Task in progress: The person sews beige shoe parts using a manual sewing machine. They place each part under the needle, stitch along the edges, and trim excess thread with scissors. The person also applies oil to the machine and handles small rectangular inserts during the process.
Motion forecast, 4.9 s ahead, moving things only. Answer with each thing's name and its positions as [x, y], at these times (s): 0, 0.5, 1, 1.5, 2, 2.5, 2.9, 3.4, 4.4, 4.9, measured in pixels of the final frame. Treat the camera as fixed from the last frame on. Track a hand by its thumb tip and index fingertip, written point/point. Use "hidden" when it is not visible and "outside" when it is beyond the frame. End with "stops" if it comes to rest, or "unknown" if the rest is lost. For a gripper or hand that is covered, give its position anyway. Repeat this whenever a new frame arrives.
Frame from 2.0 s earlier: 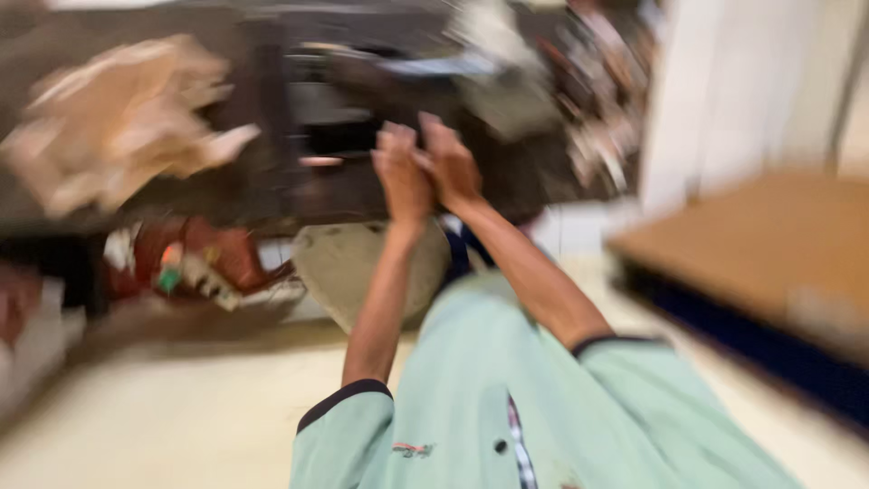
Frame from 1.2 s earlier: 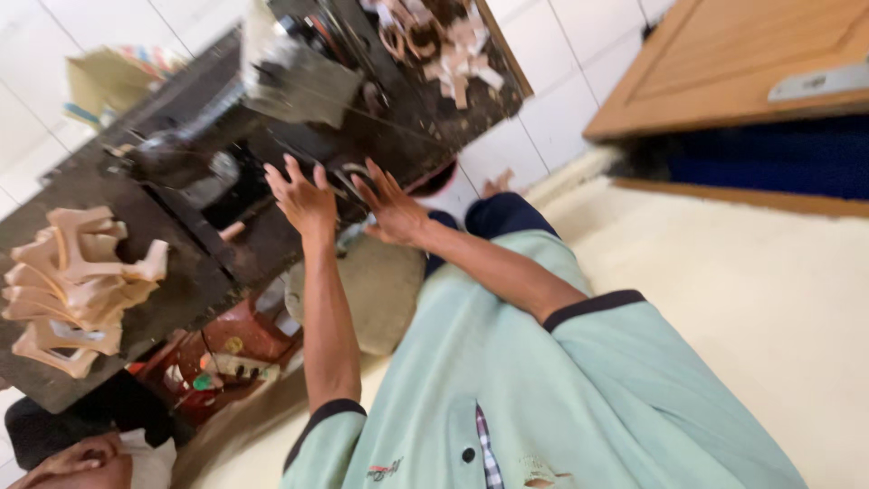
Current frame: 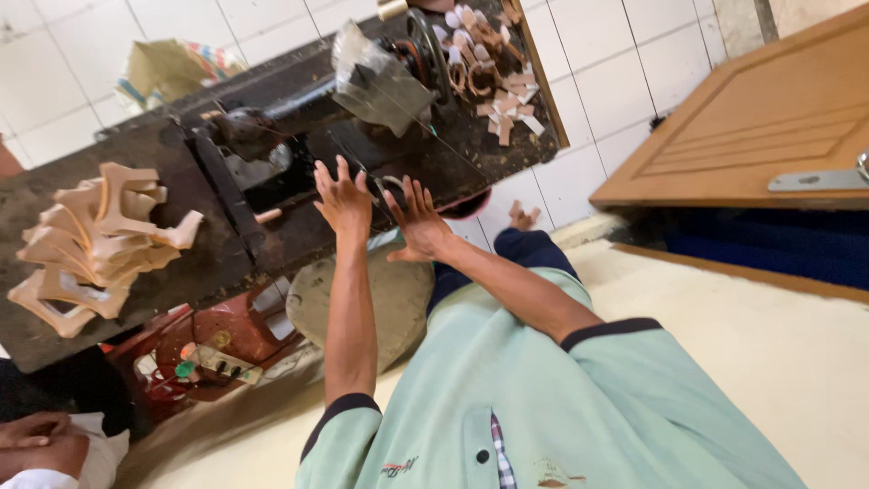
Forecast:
beige shoe upper piece: [176, 235] [176, 235] [176, 235] [176, 235] [176, 235] [189, 205] [143, 190] [156, 198] stops
left hand: [364, 160]/[334, 140] [365, 159]/[336, 140] [396, 232]/[397, 232] [354, 241]/[348, 235] [40, 211]/outside [186, 192]/[174, 214] [162, 194]/[116, 188] [168, 195]/[124, 194] [203, 210]/[172, 207] [210, 228]/[185, 223]
right hand: [375, 263]/[373, 175] [379, 265]/[374, 176] [387, 262]/[372, 173] [383, 252]/[366, 177] [317, 260]/[304, 231] [337, 219]/[320, 196] [343, 221]/[322, 200] [352, 224]/[330, 204] [376, 231]/[356, 212] [376, 215]/[368, 201]

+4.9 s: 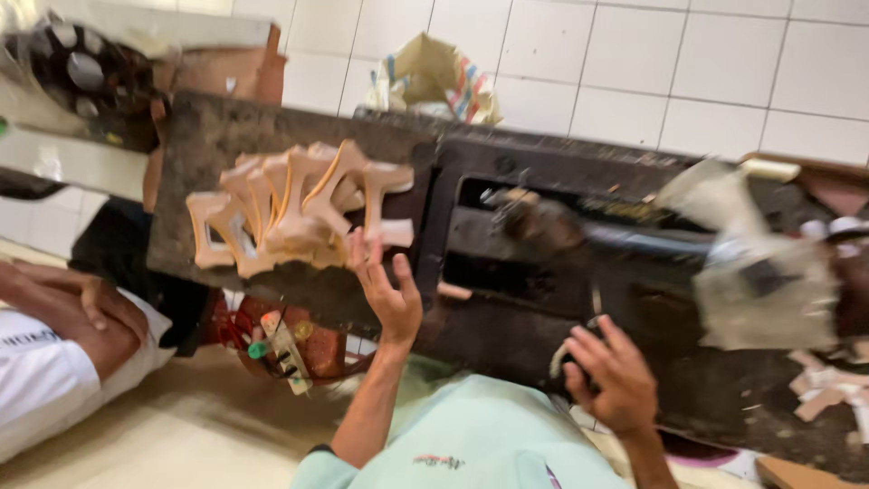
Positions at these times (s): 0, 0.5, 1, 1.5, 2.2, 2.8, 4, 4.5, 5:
scissors with wrapped handles: [587, 330] [587, 330] [587, 330] [593, 345] [650, 337] stops
left hand: [399, 257]/[380, 235] [248, 212]/[229, 196] [242, 232]/[239, 223] [499, 255]/[491, 223] [494, 249]/[493, 230] [497, 213]/[509, 196] [495, 215]/[504, 194] [496, 222]/[505, 200] [501, 209]/[500, 201]
right hand: [570, 360]/[573, 339] [385, 277]/[400, 230] [411, 302]/[423, 282] [586, 348]/[599, 341] [593, 301]/[607, 290] [513, 240]/[524, 214] [546, 237]/[540, 231] [556, 219]/[552, 224] [562, 205]/[560, 218]

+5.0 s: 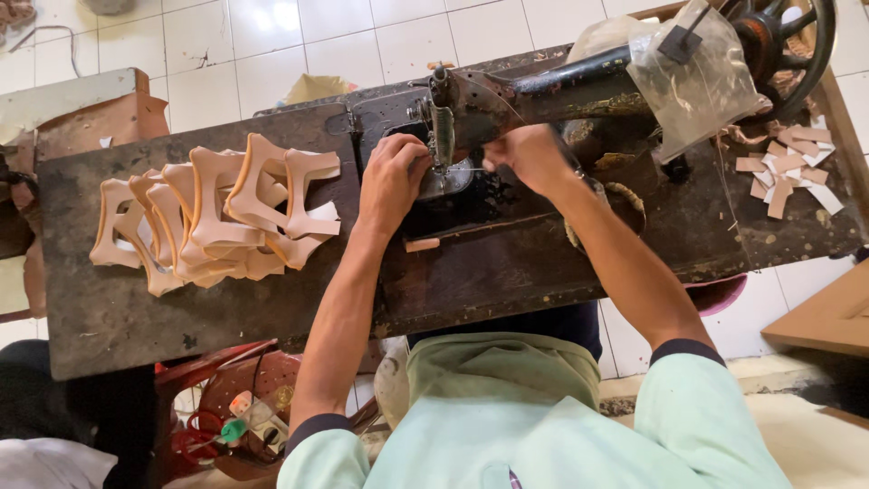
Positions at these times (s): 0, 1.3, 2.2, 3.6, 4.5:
white sewing thread: [462, 166] [461, 178] [466, 191] [456, 163] [461, 170]
left hand: [428, 159]/[423, 150] [451, 185]/[439, 174] [468, 217]/[470, 210] [498, 227]/[489, 195] [289, 364]/[280, 362]
right hand: [480, 131]/[484, 147] [474, 176]/[472, 179] [470, 184]/[464, 183] [463, 153]/[471, 153] [470, 189]/[475, 185]

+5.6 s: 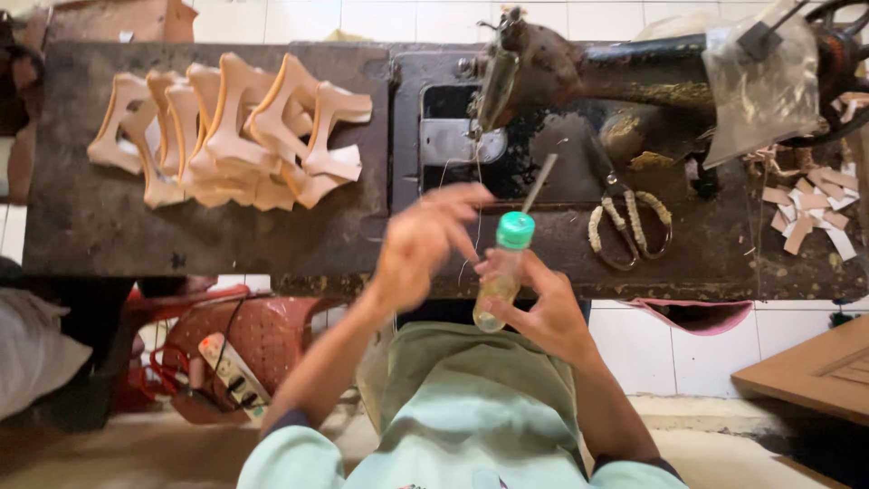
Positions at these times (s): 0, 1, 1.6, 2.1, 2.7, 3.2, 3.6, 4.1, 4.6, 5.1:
clear oil bottle with green cap: [502, 274] [467, 272] [467, 257] [465, 268] [465, 278] [480, 266] [480, 269] [461, 295] [188, 338] [213, 364]
left hand: [455, 240]/[480, 225] [444, 179]/[429, 154] [440, 177]/[429, 153] [435, 175]/[425, 152] [461, 206]/[467, 178] [453, 205]/[451, 169] [454, 207]/[451, 170] [451, 256]/[462, 237] [177, 340]/[167, 335] [215, 346]/[180, 354]
right hand: [480, 305]/[490, 255] [477, 243]/[449, 252] [478, 239]/[450, 236] [472, 253]/[450, 252] [475, 267]/[453, 255] [501, 241]/[463, 248] [501, 246]/[463, 253] [459, 309]/[461, 263] [422, 256]/[421, 213] [428, 252]/[431, 217]

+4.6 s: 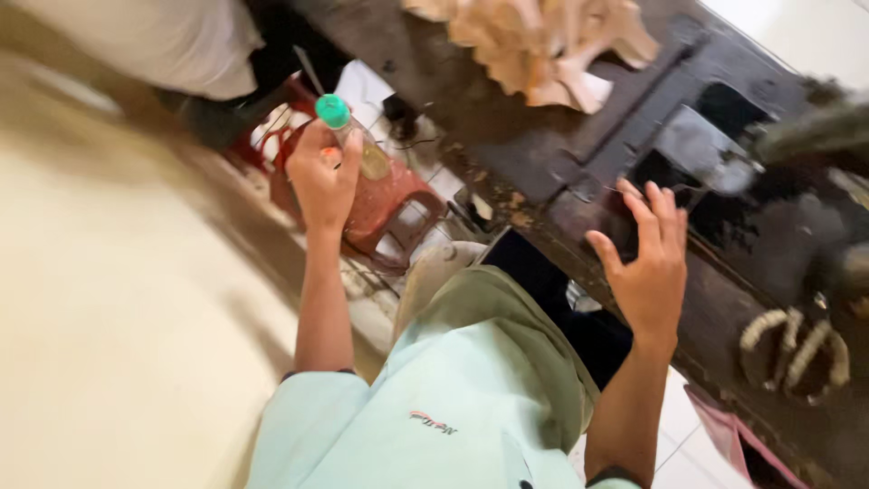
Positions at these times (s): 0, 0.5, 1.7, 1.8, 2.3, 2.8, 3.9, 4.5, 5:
clear oil bottle with green cap: [353, 140] [335, 177] [335, 185] stops
beige shoe upper piece: hidden hidden [610, 70] [634, 74] [692, 253] [666, 288] [650, 283] [662, 276] [592, 224]
white sewing thread: [716, 225] [716, 225] [716, 225] [716, 225] [716, 225] [716, 225] [716, 225] [716, 225] [761, 204]
left hand: [355, 134]/[347, 125] [352, 164]/[323, 149] [594, 82]/[612, 40] [609, 92]/[629, 42] [664, 262]/[690, 229] [643, 298]/[658, 285] [630, 277]/[638, 262] [655, 265]/[672, 255] [596, 193]/[603, 188]
right hand: [589, 229]/[626, 192] [591, 230]/[622, 203] [701, 254]/[744, 249] [707, 263]/[747, 261] [673, 264]/[681, 262] [650, 301]/[657, 291] [641, 284]/[649, 270] [650, 279]/[654, 278] [738, 224]/[788, 206]

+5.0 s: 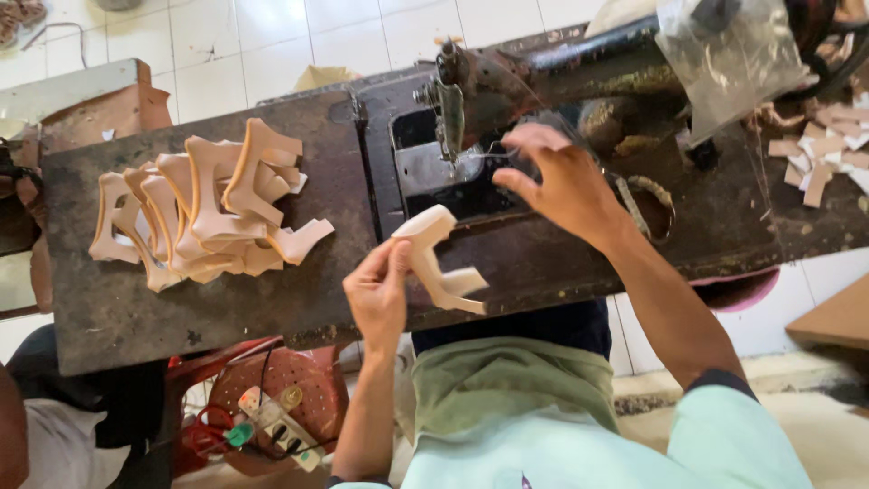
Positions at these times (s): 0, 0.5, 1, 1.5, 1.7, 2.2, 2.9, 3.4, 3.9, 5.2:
beige shoe upper piece: [428, 258] [496, 236] [492, 227] [488, 211] [487, 208] [492, 203] [491, 201] [492, 203] [491, 205] [486, 192]
left hand: [402, 245]/[406, 232] [454, 233]/[451, 214] [456, 231]/[459, 207] [454, 212]/[451, 198] [454, 211]/[451, 197] [454, 207]/[451, 194] [455, 204]/[454, 186] [454, 210]/[452, 190] [454, 217]/[456, 190] [447, 210]/[452, 179]
right hand: [490, 176]/[502, 136] [472, 196]/[472, 184] [476, 180]/[498, 158] [486, 156]/[491, 152] [495, 155]/[497, 156] [485, 94]/[470, 84] [485, 107]/[483, 88] [484, 135]/[491, 131] [492, 157]/[510, 144] [498, 125]/[509, 108]

